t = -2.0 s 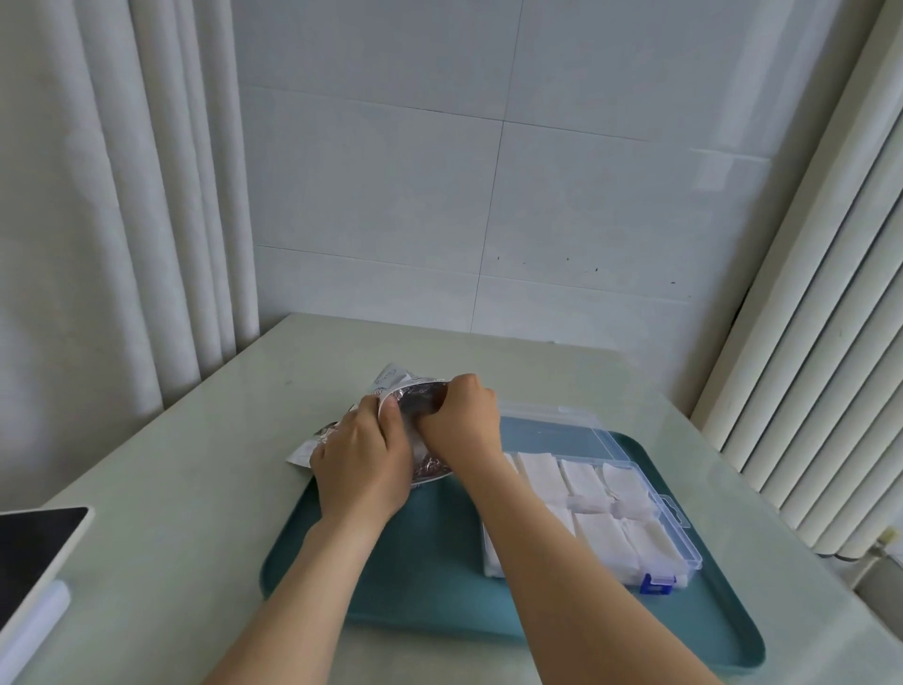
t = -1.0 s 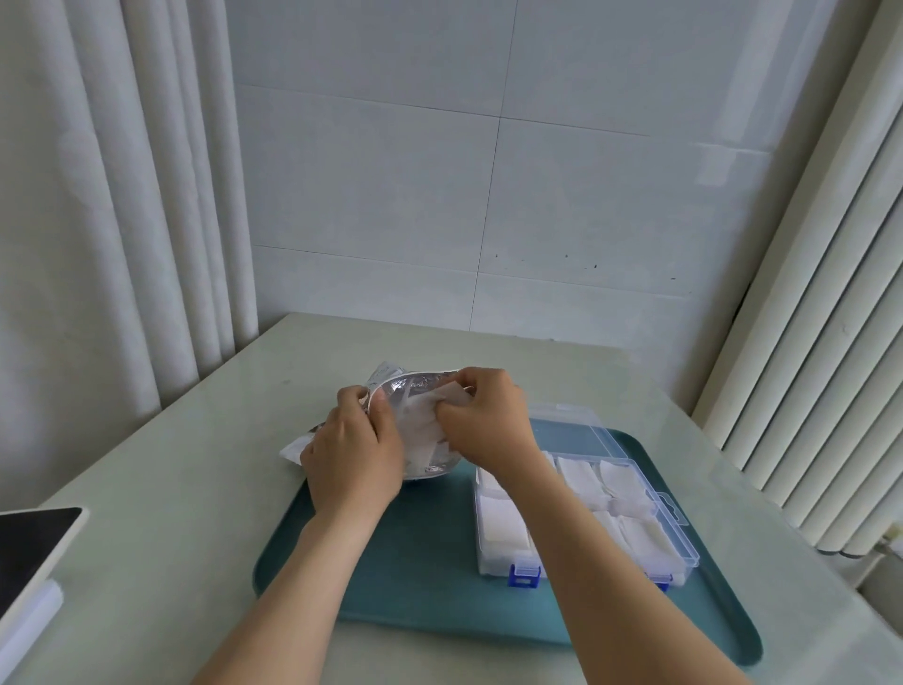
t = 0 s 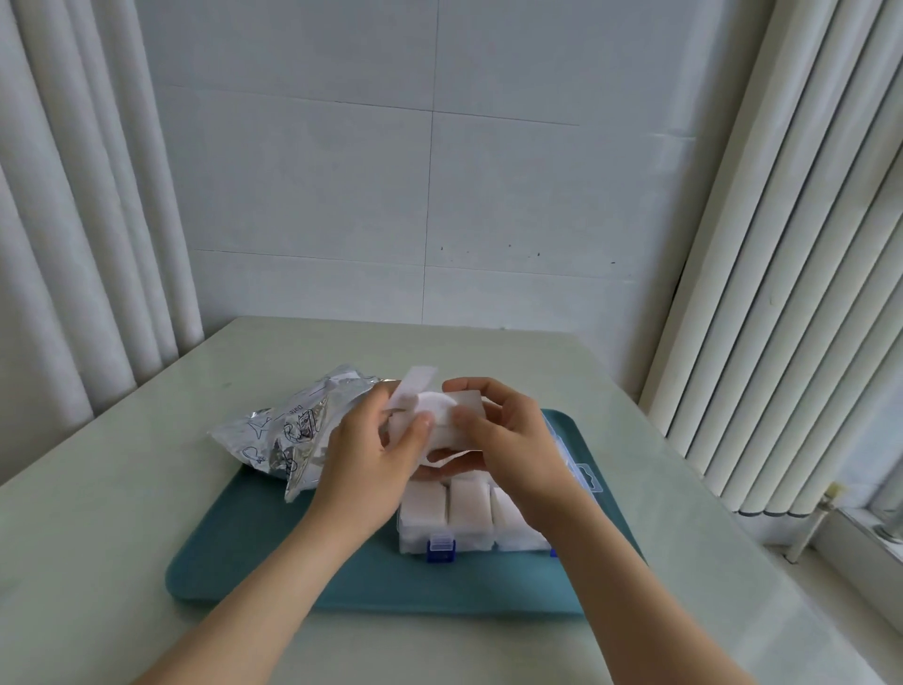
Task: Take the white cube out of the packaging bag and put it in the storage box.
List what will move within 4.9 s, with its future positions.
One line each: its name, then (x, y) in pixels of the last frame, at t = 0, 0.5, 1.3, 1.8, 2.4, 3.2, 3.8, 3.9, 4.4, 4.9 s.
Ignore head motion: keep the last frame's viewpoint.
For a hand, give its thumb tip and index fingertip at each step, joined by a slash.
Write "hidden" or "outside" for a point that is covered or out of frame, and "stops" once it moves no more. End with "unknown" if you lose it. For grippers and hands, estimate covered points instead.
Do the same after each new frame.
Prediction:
bunch of white square pads: (433, 411) (420, 411) (448, 434) (451, 432) (445, 430) (440, 420) (449, 420) (446, 422) (449, 419) (443, 436)
left hand: (430, 408)/(422, 404) (408, 408)/(416, 399) (447, 444)/(458, 435) (461, 442)/(459, 425) (419, 417)/(444, 438) (425, 412)/(436, 431) (429, 413)/(443, 451) (430, 412)/(442, 453) (435, 421)/(446, 451) (429, 409)/(441, 455)
right hand: (461, 412)/(448, 399) (465, 405)/(467, 381) (452, 408)/(462, 402) (456, 407)/(457, 404) (461, 409)/(464, 403) (476, 403)/(476, 403) (485, 388)/(491, 380) (479, 390)/(485, 384) (501, 378)/(497, 371) (465, 399)/(457, 392)

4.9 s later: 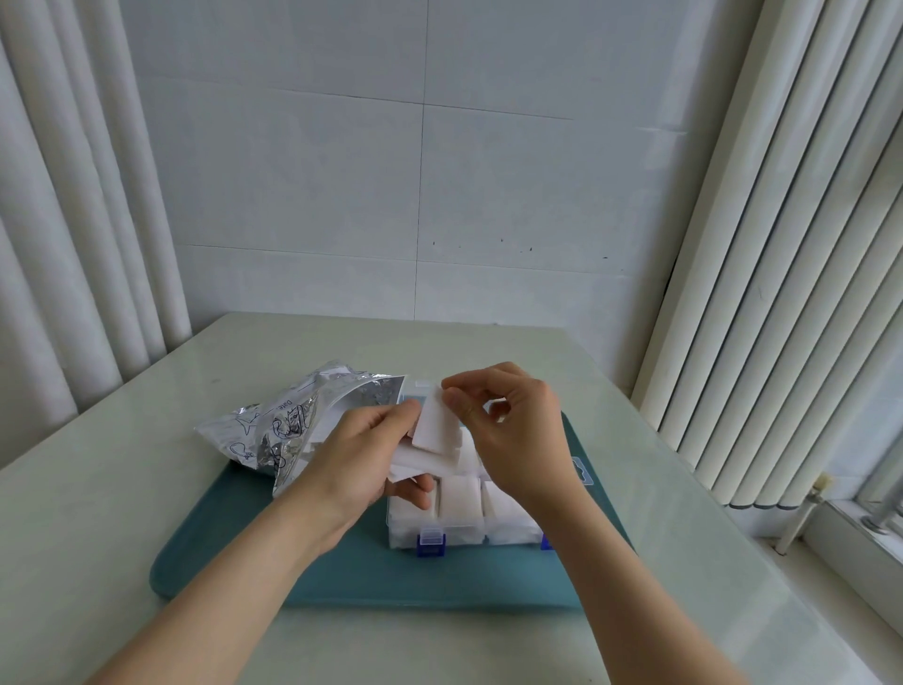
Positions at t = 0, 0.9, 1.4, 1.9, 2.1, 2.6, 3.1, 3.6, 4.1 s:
left hand: (419, 403)/(430, 449) (397, 399)/(413, 401) (406, 412)/(423, 410) (430, 418)/(407, 408) (443, 424)/(425, 403) (389, 393)/(417, 390) (405, 406)/(428, 405) (408, 403)/(427, 408) (402, 401)/(414, 418)
right hand: (455, 392)/(447, 386) (476, 422)/(464, 423) (467, 464)/(459, 468) (468, 388)/(457, 392) (451, 406)/(448, 419) (442, 416)/(445, 421) (442, 408)/(447, 397) (444, 414)/(446, 405) (445, 429)/(447, 426)

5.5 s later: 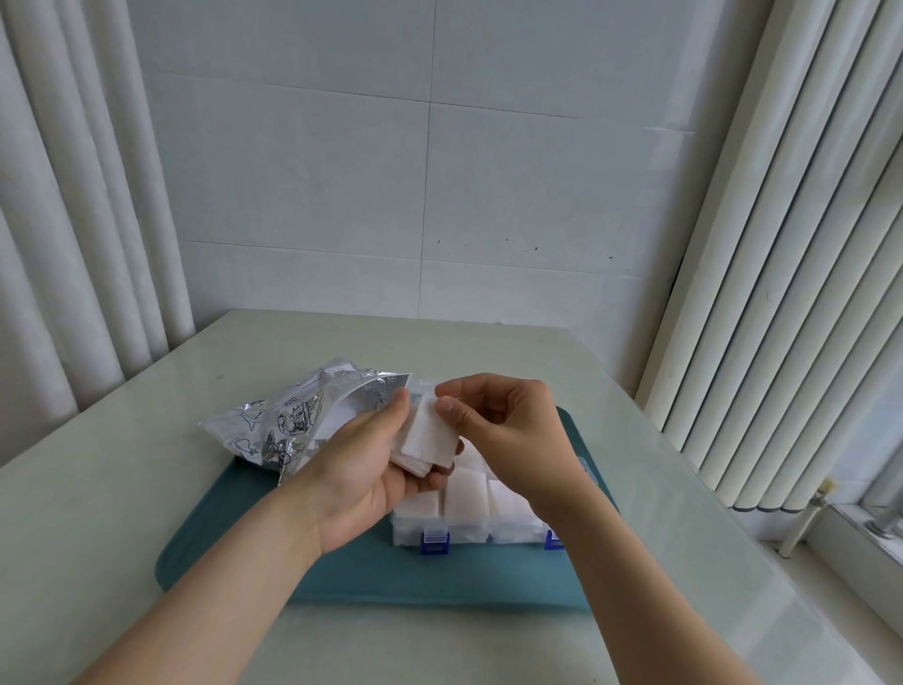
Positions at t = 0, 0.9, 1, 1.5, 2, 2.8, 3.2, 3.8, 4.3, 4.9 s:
bunch of white square pads: (427, 435) (435, 427) (465, 411) (511, 484) (514, 506) (511, 510) (511, 493) stops
left hand: (407, 389)/(452, 415) (430, 438)/(431, 383) (427, 431)/(435, 385) (491, 499)/(491, 498) (491, 499)/(506, 497) (491, 481)/(503, 487) (407, 410)/(430, 405) (299, 377)/(318, 370) (300, 368)/(318, 377) (294, 372)/(311, 387)
right hand: (446, 404)/(443, 399) (448, 411)/(442, 410) (476, 394)/(469, 391) (513, 476)/(515, 451) (504, 492)/(520, 480) (509, 414)/(528, 430) (504, 409)/(502, 427) (356, 423)/(342, 407) (338, 414)/(322, 415) (335, 422)/(323, 426)

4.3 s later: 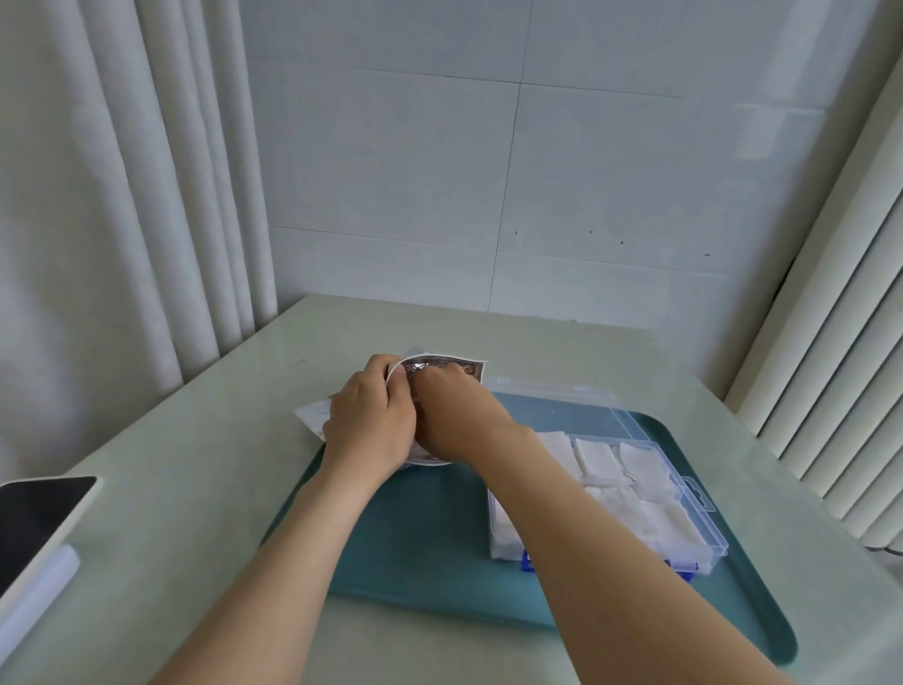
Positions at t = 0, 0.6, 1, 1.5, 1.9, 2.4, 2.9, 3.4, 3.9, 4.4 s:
silver foil packaging bag: (395, 408) (403, 407) (401, 406) (406, 404) (436, 429) stops
bunch of white square pads: hidden hidden hidden (470, 360) (544, 393) (534, 400) (531, 412) (524, 411) (524, 418) (515, 415)
left hand: (395, 359)/(408, 370) (387, 363)/(399, 379) (378, 362)/(389, 381) (399, 369)/(385, 341) (517, 377)/(524, 384) (492, 396)/(506, 387) (497, 402)/(514, 390) (491, 401)/(518, 389) (496, 398)/(517, 388) (485, 399)/(513, 388)
right hand: (424, 408)/(406, 408) (422, 416)/(410, 420) (431, 412)/(417, 413) (479, 385)/(476, 398) (541, 404)/(524, 418) (552, 391)/(548, 381) (547, 400)/(544, 378) (541, 401)/(549, 406) (510, 449)/(523, 390) (515, 430)/(530, 369)

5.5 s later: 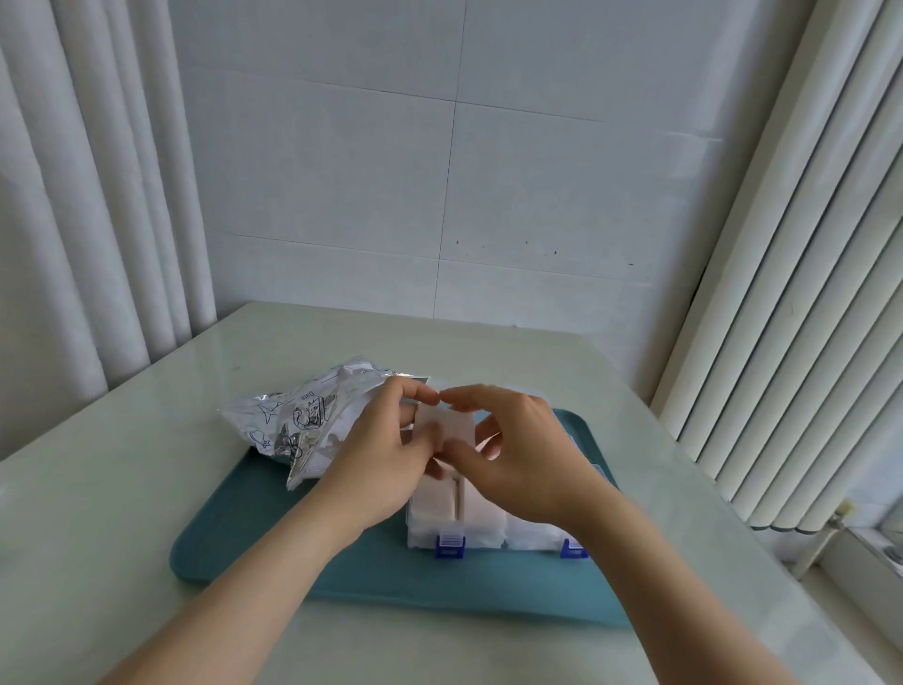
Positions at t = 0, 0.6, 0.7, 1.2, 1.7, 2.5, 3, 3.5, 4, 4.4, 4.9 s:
silver foil packaging bag: (313, 417) (313, 417) (313, 417) (313, 417) (313, 417) (312, 412) (303, 416) (304, 416) (309, 422) (292, 418) (296, 415)
bunch of white square pads: (444, 428) (565, 466) (572, 479) (569, 507) stops
bunch of white square pads: hidden hidden hidden hidden hidden (353, 414) (349, 429) (353, 420) (363, 396) (377, 389) (372, 400)
left hand: (433, 422)/(434, 402) (520, 502)/(533, 492) (531, 509)/(541, 501) (515, 515)/(536, 507) (373, 412)/(351, 356) (309, 367)/(315, 408) (306, 379)/(312, 389) (290, 395)/(314, 375) (276, 404)/(288, 379) (333, 378)/(345, 376) (334, 403)/(350, 398)
right hand: (450, 433)/(440, 394) (584, 453)/(573, 429) (594, 466)/(579, 445) (602, 491)/(593, 487) (525, 441)/(504, 424) (384, 416)/(373, 396) (348, 457)/(345, 415) (354, 426)/(340, 427) (383, 389)/(399, 400) (397, 388)/(383, 378) (376, 418)/(374, 409)

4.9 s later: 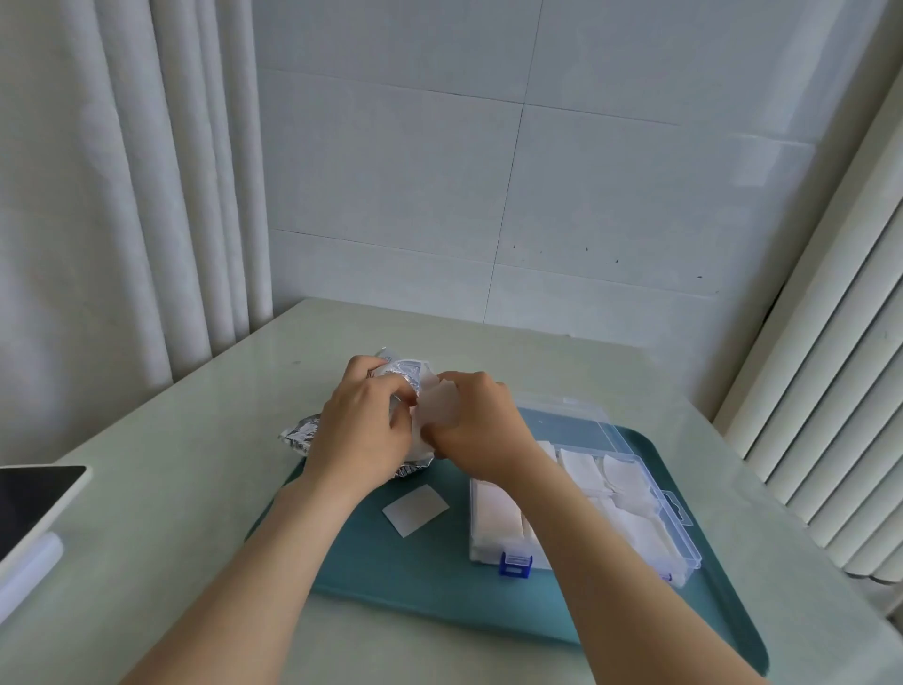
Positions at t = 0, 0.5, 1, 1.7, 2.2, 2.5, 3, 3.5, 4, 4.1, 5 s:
bunch of white square pads: (436, 407) (489, 379) (529, 400) (516, 412) (508, 397) (525, 410) (528, 412) (525, 422) (519, 421) (518, 418) (526, 416)
left hand: (396, 406)/(413, 402) (396, 395)/(414, 390) (529, 441)/(495, 355) (500, 415)/(491, 379) (458, 402)/(437, 368) (486, 419)/(518, 414) (493, 403)/(516, 405) (500, 411)/(529, 415) (498, 401)/(523, 423) (494, 399)/(519, 416) (502, 405)/(519, 421)
right hand: (439, 425)/(438, 416) (493, 401)/(489, 375) (522, 425)/(524, 405) (559, 425)/(531, 411) (585, 394)/(591, 393) (560, 405)/(566, 402) (572, 396)/(564, 402) (562, 407)/(555, 411) (551, 415)/(551, 405) (554, 413)/(555, 412) (549, 415)/(556, 404)

